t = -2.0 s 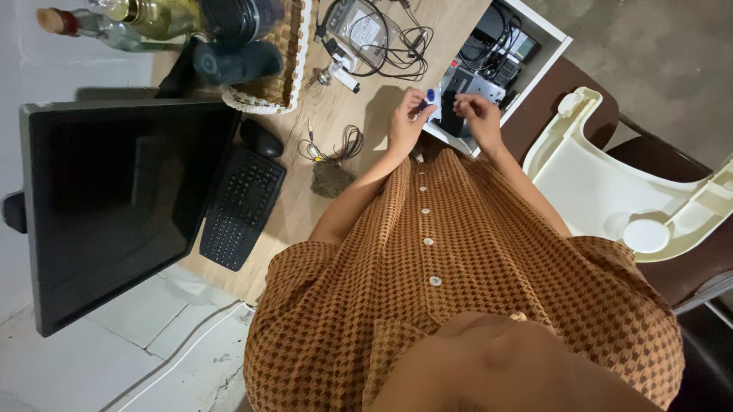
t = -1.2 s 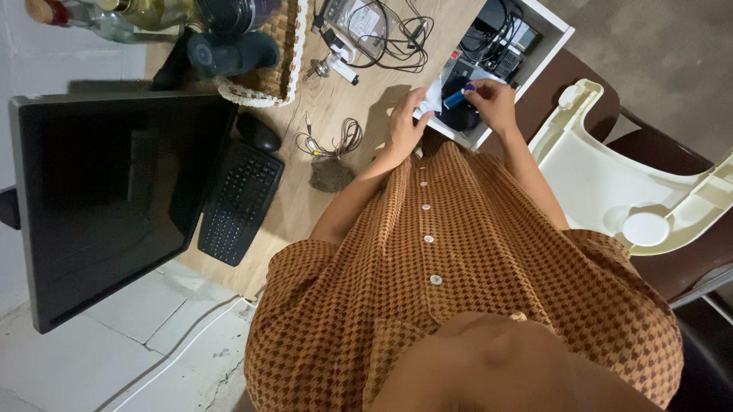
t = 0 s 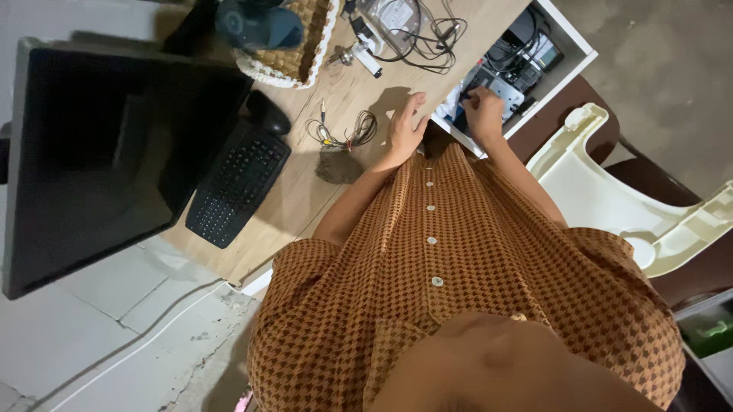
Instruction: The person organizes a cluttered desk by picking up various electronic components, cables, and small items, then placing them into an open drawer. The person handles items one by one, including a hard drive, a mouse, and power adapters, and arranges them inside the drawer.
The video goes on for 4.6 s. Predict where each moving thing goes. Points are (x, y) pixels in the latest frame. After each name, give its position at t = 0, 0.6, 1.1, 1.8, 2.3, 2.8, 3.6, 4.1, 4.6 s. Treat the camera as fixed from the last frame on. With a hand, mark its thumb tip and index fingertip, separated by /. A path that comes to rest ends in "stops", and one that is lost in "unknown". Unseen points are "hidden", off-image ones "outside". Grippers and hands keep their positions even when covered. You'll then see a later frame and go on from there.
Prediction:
coiled cable with yellow and red plugs: (342, 130) (342, 130) (340, 132) (358, 106) (376, 92) (433, 107) (535, 76) (538, 63) (540, 59)
left hand: (428, 116)/(423, 93) (374, 116)/(365, 100) (351, 131)/(344, 121) (356, 127)/(350, 120) (360, 109)/(366, 105) (436, 121)/(435, 118) (512, 100)/(512, 84) (516, 88)/(516, 71) (520, 88)/(520, 70)
right hand: (465, 102)/(471, 96) (393, 86)/(390, 79) (354, 90)/(336, 71) (386, 108)/(374, 93) (398, 104)/(394, 91) (444, 141)/(451, 122) (573, 73)/(585, 63) (563, 70)/(582, 49) (531, 89)/(581, 34)

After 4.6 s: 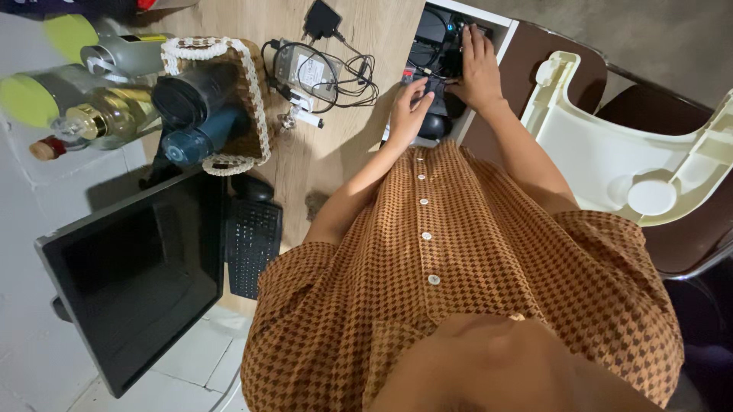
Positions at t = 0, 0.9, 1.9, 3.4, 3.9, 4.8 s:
black power adapter with thin cord: (322, 19) (322, 19) (322, 19) outside outside (392, 70)
left hand: (430, 96)/(426, 79) (431, 97)/(426, 81) (427, 102)/(418, 82) (337, 95)/(321, 76) (341, 104)/(331, 84) (376, 142)/(366, 132)
right hand: (448, 88)/(467, 28) (460, 76)/(467, 39) (464, 78)/(457, 63) (311, 29)/outside (335, 16)/outside (342, 133)/(336, 98)

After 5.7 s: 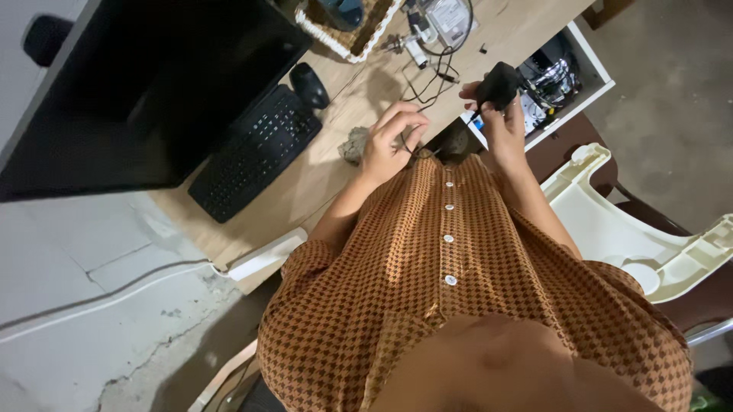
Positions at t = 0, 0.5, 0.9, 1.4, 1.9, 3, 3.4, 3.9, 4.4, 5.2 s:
black power adapter with thin cord: (498, 86) (436, 99) (361, 139) (358, 153) (393, 158) (431, 154) (429, 161) (318, 175) (432, 144) (369, 165)
crumpled grey rag: (355, 144) (355, 144) (355, 144) (394, 145) (453, 131) (430, 123) (433, 125) (496, 84) (469, 81) (469, 86)
left hand: (420, 130)/(420, 124) (407, 138)/(391, 110) (375, 141)/(362, 139) (371, 152)/(355, 142) (409, 161)/(392, 148) (419, 150)/(412, 125) (409, 153)/(414, 148) (357, 154)/(364, 157) (362, 158)/(371, 162) (362, 150)/(363, 156)
right hand: (486, 106)/(485, 82) (438, 115)/(444, 81) (404, 140)/(400, 120) (405, 161)/(394, 143) (460, 157)/(451, 124) (422, 154)/(429, 122) (428, 151)/(436, 124) (473, 107)/(489, 82) (452, 108)/(470, 83) (455, 110)/(471, 86)

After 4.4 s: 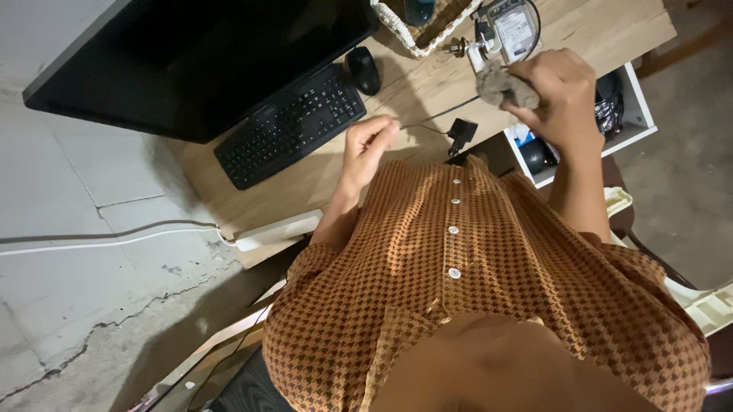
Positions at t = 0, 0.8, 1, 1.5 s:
black power adapter with thin cord: (462, 133) (396, 140) (397, 142) (400, 147)
crumpled grey rag: (505, 87) (506, 86) (459, 112) (512, 84)
left hand: (393, 128)/(400, 136) (395, 121)/(393, 129) (431, 122)/(387, 76) (367, 98)/(374, 95)
right hand: (492, 98)/(515, 78) (494, 102)/(516, 81) (458, 114)/(469, 101) (496, 91)/(519, 76)

